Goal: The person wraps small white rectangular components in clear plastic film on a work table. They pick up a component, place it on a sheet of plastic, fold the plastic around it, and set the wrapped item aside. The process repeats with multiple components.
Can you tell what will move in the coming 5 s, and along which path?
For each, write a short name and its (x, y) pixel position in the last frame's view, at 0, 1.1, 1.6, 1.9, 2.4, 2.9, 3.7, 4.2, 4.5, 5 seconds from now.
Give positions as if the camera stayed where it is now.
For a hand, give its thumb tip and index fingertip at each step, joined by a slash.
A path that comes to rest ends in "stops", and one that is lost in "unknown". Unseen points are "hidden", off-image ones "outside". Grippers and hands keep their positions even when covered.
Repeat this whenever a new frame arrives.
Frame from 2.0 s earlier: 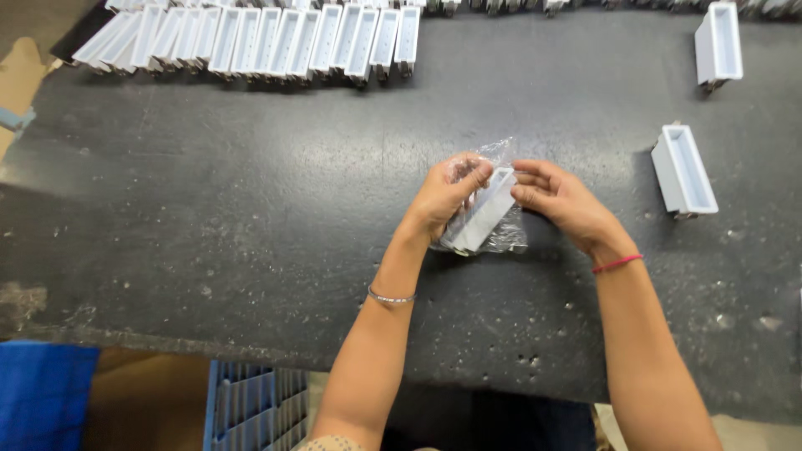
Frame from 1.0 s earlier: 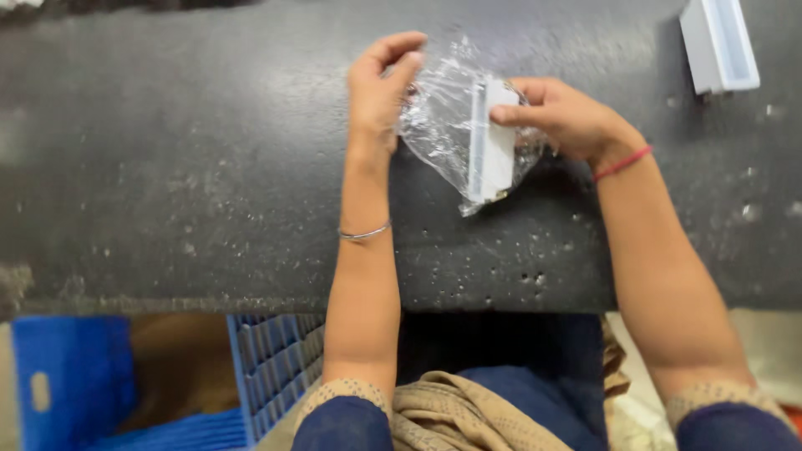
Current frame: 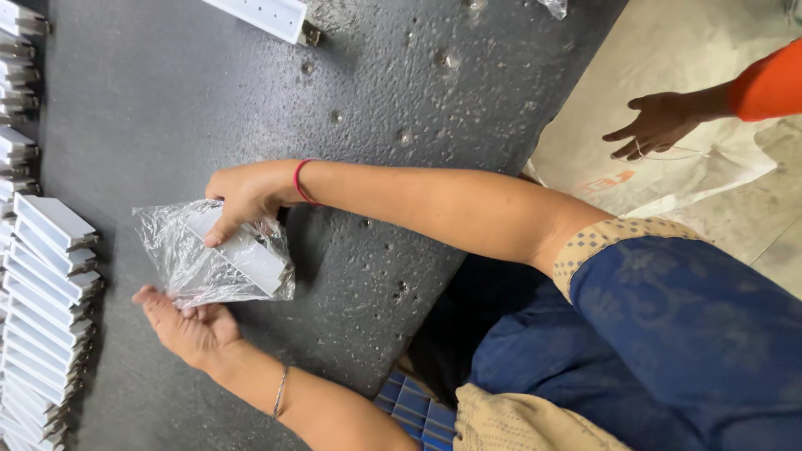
white rectangular component: (243, 248) (243, 234) (232, 282) (212, 284) (214, 301) (179, 293) (182, 291) (187, 279) (197, 268) (185, 282)
clear plastic film: (211, 251) (208, 233) (222, 268) (203, 272) (206, 293) (156, 294) (176, 277) (184, 267) (195, 259) (183, 275)
left hand: (134, 295)/(143, 280) (235, 234)/(224, 221) (228, 217)/(217, 217) (247, 222)/(216, 200) (236, 209)/(186, 197) (232, 211)/(191, 210) (235, 210)/(202, 211) (237, 216)/(200, 202) (238, 218)/(208, 200) (235, 219)/(212, 200)
right hand: (212, 248)/(221, 230) (242, 200)/(240, 195) (257, 221)/(250, 220) (249, 208)/(239, 204) (270, 202)/(243, 190) (214, 182)/(179, 162) (229, 191)/(221, 189) (229, 177)/(223, 172) (234, 178)/(235, 175) (217, 173)/(226, 182)

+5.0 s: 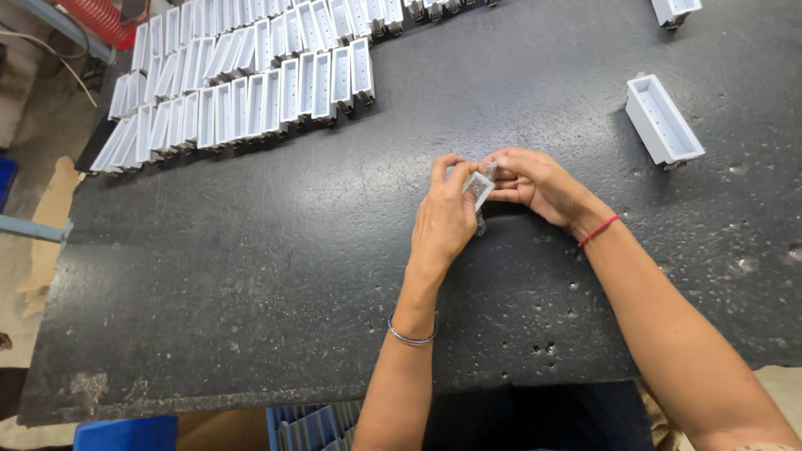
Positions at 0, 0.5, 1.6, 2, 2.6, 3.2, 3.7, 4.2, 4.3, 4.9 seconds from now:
white rectangular component: (470, 197) (472, 198) (313, 240) (251, 266) stops
clear plastic film: (476, 193) (475, 194) (313, 240) (251, 266) stops
plastic-wrapped white component: outside outside outside outside outside (645, 268) (557, 237) (300, 236) (277, 246) hidden
left hand: (470, 189)/(477, 167) (475, 190)/(467, 163) (348, 205)/(332, 182) (227, 227)/(224, 215) (400, 172)/(386, 153) (445, 180)/(419, 152) (631, 268)/(600, 237) (336, 250)/(332, 240) (308, 261)/(302, 247) (337, 249)/(318, 214)
right hand: (502, 160)/(485, 166) (491, 175)/(482, 170) (487, 191)/(473, 178) (474, 195)/(462, 183) (596, 108)/(583, 91) (676, 283)/(680, 246) (647, 254)/(643, 240) (620, 249)/(611, 237) (617, 253)/(608, 241) (576, 406)/(558, 394)

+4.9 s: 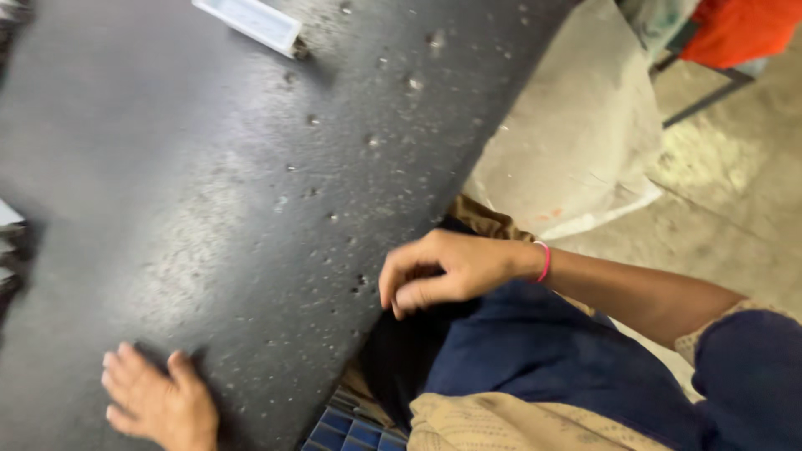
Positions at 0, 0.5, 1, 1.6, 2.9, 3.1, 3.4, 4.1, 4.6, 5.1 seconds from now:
clear plastic film: hidden hidden hidden (635, 52) (101, 189) (107, 178) (136, 199) (150, 194) (155, 192) (156, 189)
left hand: (178, 360)/(125, 354) (305, 206)/(253, 167) (326, 183)/(272, 147) (252, 162)/(224, 138) (193, 168)/(130, 172) (121, 203)/(123, 199) (104, 233)/(110, 225) (113, 216)/(132, 223) (108, 217)/(116, 227) (108, 217)/(133, 217)
right hand: (408, 303)/(394, 305) (537, 125)/(538, 124) (498, 111)/(505, 104) (670, 26)/(681, 29) (154, 135)/(165, 129) (153, 114)/(171, 108) (155, 110)/(171, 103) (160, 98)/(166, 120) (194, 116)/(186, 116) (195, 161)/(150, 107)

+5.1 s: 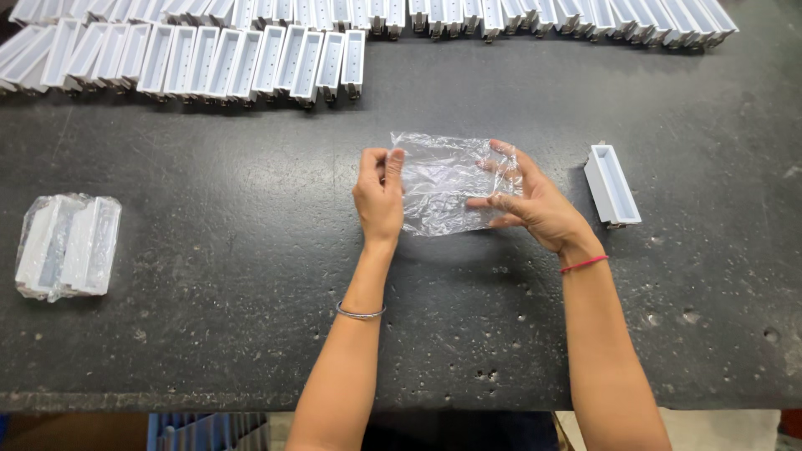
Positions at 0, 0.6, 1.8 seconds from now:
clear plastic film: (455, 183) (426, 182) (434, 167)
white rectangular component: (612, 184) (612, 184) (478, 195)
left hand: (402, 154)/(398, 164) (397, 158)/(373, 144) (453, 191)/(452, 174)
right hand: (488, 197)/(495, 144) (457, 209)/(481, 156) (461, 189)/(447, 176)

